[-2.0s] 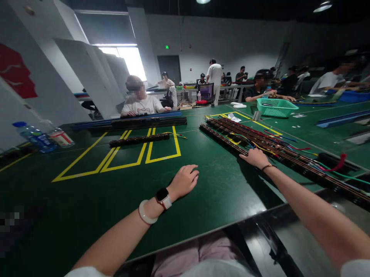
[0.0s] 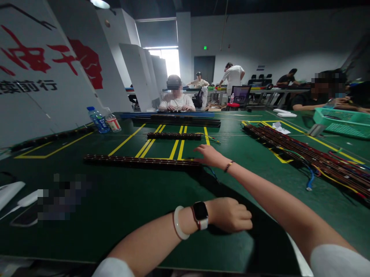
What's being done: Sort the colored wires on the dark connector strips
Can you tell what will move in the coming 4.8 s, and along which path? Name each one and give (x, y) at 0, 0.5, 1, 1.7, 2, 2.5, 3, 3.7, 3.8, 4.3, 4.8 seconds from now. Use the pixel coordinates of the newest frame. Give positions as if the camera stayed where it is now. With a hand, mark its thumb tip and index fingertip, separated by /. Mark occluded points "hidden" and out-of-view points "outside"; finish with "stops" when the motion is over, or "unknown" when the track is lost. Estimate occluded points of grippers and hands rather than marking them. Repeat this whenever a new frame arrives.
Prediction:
left hand: (247, 228)/(242, 225) (220, 172)/(224, 180) (214, 167)/(219, 169) (214, 169)/(216, 172) (214, 168)/(218, 171) (214, 171)/(219, 174) (214, 170)/(216, 175) (214, 171)/(217, 178) (214, 173)/(215, 180) (219, 175)/(214, 189) (226, 184)/(221, 194)
right hand: (194, 161)/(193, 152) (213, 171)/(211, 165) (215, 168)/(216, 170) (215, 174)/(216, 173) (219, 174)/(220, 175) (218, 165)/(213, 164) (209, 158)/(208, 160) (227, 168)/(222, 162) (227, 168)/(222, 163) (247, 163)/(245, 158) (280, 176)/(279, 171)

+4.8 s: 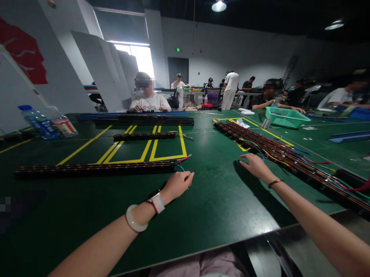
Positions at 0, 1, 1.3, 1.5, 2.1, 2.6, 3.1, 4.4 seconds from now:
long dark connector strip with red and blue wires: (98, 168) (106, 168) stops
left hand: (195, 174)/(191, 185) (184, 164)/(189, 167) (185, 166)/(188, 169) (184, 167)/(188, 169) (185, 167)/(191, 174) (185, 166)/(192, 176) (185, 168)/(190, 170) (185, 188)/(179, 194)
right hand: (240, 162)/(239, 158) (185, 167)/(187, 169) (184, 173)/(182, 173) (186, 171)/(185, 171) (188, 161)/(185, 164) (181, 160)/(181, 163) (195, 166)/(191, 160) (169, 166)/(172, 162)

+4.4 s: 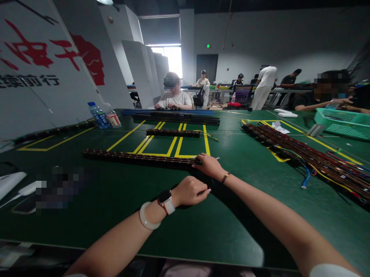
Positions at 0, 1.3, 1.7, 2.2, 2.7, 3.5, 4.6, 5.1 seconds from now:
long dark connector strip with red and blue wires: (143, 159) (180, 134) (180, 138) stops
short dark connector strip with yellow and blue wires: hidden hidden (264, 138) (266, 140) (270, 141) (177, 155) (163, 164) (162, 163)
left hand: (209, 191)/(202, 195) (206, 185)/(201, 190) (208, 187)/(201, 192) (207, 186)/(201, 190) (207, 187)/(201, 191) (210, 194)/(202, 199) (212, 191)/(208, 200) (214, 187)/(212, 197)
right hand: (193, 165)/(196, 161) (221, 137)/(223, 131) (268, 149)/(278, 144) (276, 156)/(289, 152) (287, 152)/(294, 150) (207, 162)/(209, 156) (205, 178)/(205, 171) (205, 174)/(201, 169)

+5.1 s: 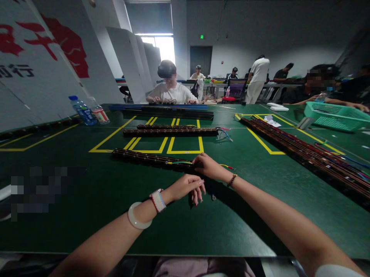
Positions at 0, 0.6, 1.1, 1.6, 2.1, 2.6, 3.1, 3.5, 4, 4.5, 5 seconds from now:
left hand: (205, 182)/(204, 192) (204, 183)/(202, 197) (164, 149)/(168, 146) (163, 153)/(163, 150) (161, 152)/(162, 150) (206, 168)/(207, 182) (200, 168)/(206, 175) (196, 168)/(201, 169) (197, 169)/(201, 174) (198, 169)/(204, 173) (197, 171)/(200, 175)
right hand: (197, 169)/(193, 164) (178, 165)/(178, 162) (176, 163)/(177, 163) (184, 152)/(182, 158) (204, 177)/(204, 165) (203, 170)/(201, 172) (201, 169)/(201, 172) (202, 171)/(198, 170) (200, 176)/(204, 175) (208, 174)/(213, 178) (205, 160)/(208, 161)

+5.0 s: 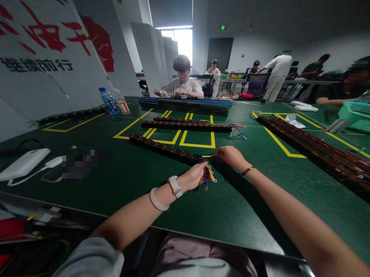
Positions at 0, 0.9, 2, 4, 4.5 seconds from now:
right hand: (216, 154)/(218, 156) (226, 155)/(218, 156) (188, 151)/(185, 147) (188, 206)/(176, 198) (199, 161)/(195, 153)

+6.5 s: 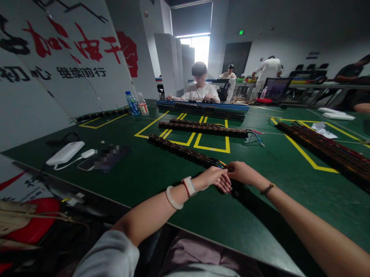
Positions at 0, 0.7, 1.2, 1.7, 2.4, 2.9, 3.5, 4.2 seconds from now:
left hand: (231, 169)/(230, 184) (227, 166)/(229, 175) (238, 205)/(228, 204) (239, 207)/(229, 206) (237, 206)/(229, 202) (236, 204)/(227, 198) stops
right hand: (226, 173)/(227, 174) (230, 173)/(224, 167) (227, 178)/(226, 172) (226, 178)/(227, 173) (224, 175)/(228, 172) (227, 179)/(234, 173) (229, 178)/(233, 180) (226, 172)/(229, 177)

